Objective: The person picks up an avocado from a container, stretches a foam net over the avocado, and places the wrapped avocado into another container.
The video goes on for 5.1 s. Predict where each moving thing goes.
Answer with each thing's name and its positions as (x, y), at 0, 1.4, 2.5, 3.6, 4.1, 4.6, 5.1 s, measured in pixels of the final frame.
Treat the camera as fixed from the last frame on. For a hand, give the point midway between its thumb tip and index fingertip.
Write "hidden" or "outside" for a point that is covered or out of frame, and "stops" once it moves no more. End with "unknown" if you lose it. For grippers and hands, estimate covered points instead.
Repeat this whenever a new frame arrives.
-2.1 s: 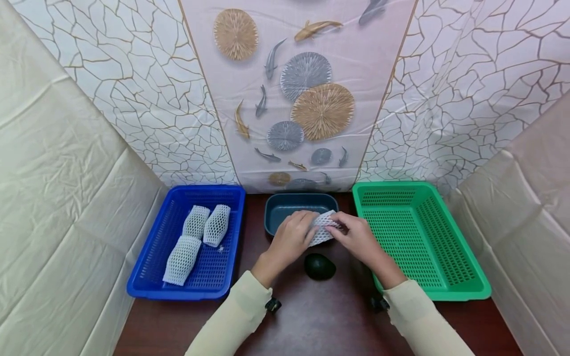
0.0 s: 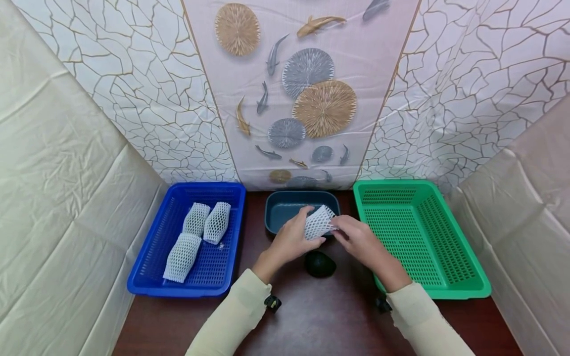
dark green avocado: (320, 264) (317, 263) (315, 263) (331, 227) (331, 217) (327, 220) (325, 223)
white foam net sleeve: (318, 222) (299, 215) (299, 218) (297, 216) (300, 219) (305, 223) (309, 225)
left hand: (323, 221) (301, 214) (300, 217) (298, 215) (301, 217) (307, 221) (311, 221)
right hand: (335, 228) (321, 257) (321, 259) (334, 224) (335, 215) (332, 217) (330, 221)

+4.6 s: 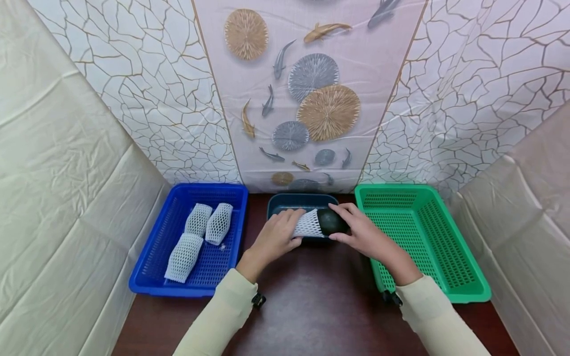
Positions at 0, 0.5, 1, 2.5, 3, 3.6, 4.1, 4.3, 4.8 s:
dark green avocado: (330, 222) (328, 225) (323, 226) (318, 229) (318, 230) (314, 234) (304, 229) (288, 221) (248, 210)
white foam net sleeve: (307, 224) (311, 226) (311, 228) (316, 229) (318, 230) (315, 232) (305, 227) (291, 218) (251, 207)
left hand: (310, 222) (314, 223) (318, 226) (320, 229) (319, 230) (320, 232) (310, 226) (294, 219) (256, 208)
right hand: (334, 219) (333, 223) (330, 226) (334, 226) (333, 227) (326, 229) (323, 223) (318, 222) (288, 234)

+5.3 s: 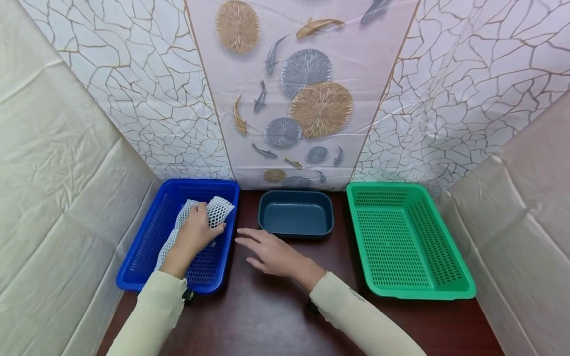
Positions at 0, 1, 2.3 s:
dark green avocado: (215, 215) (208, 241) (207, 251)
white foam net sleeve: (217, 212) (210, 239) (208, 249)
left hand: (221, 213) (213, 238) (213, 246)
right hand: (248, 248) (236, 260) (236, 263)

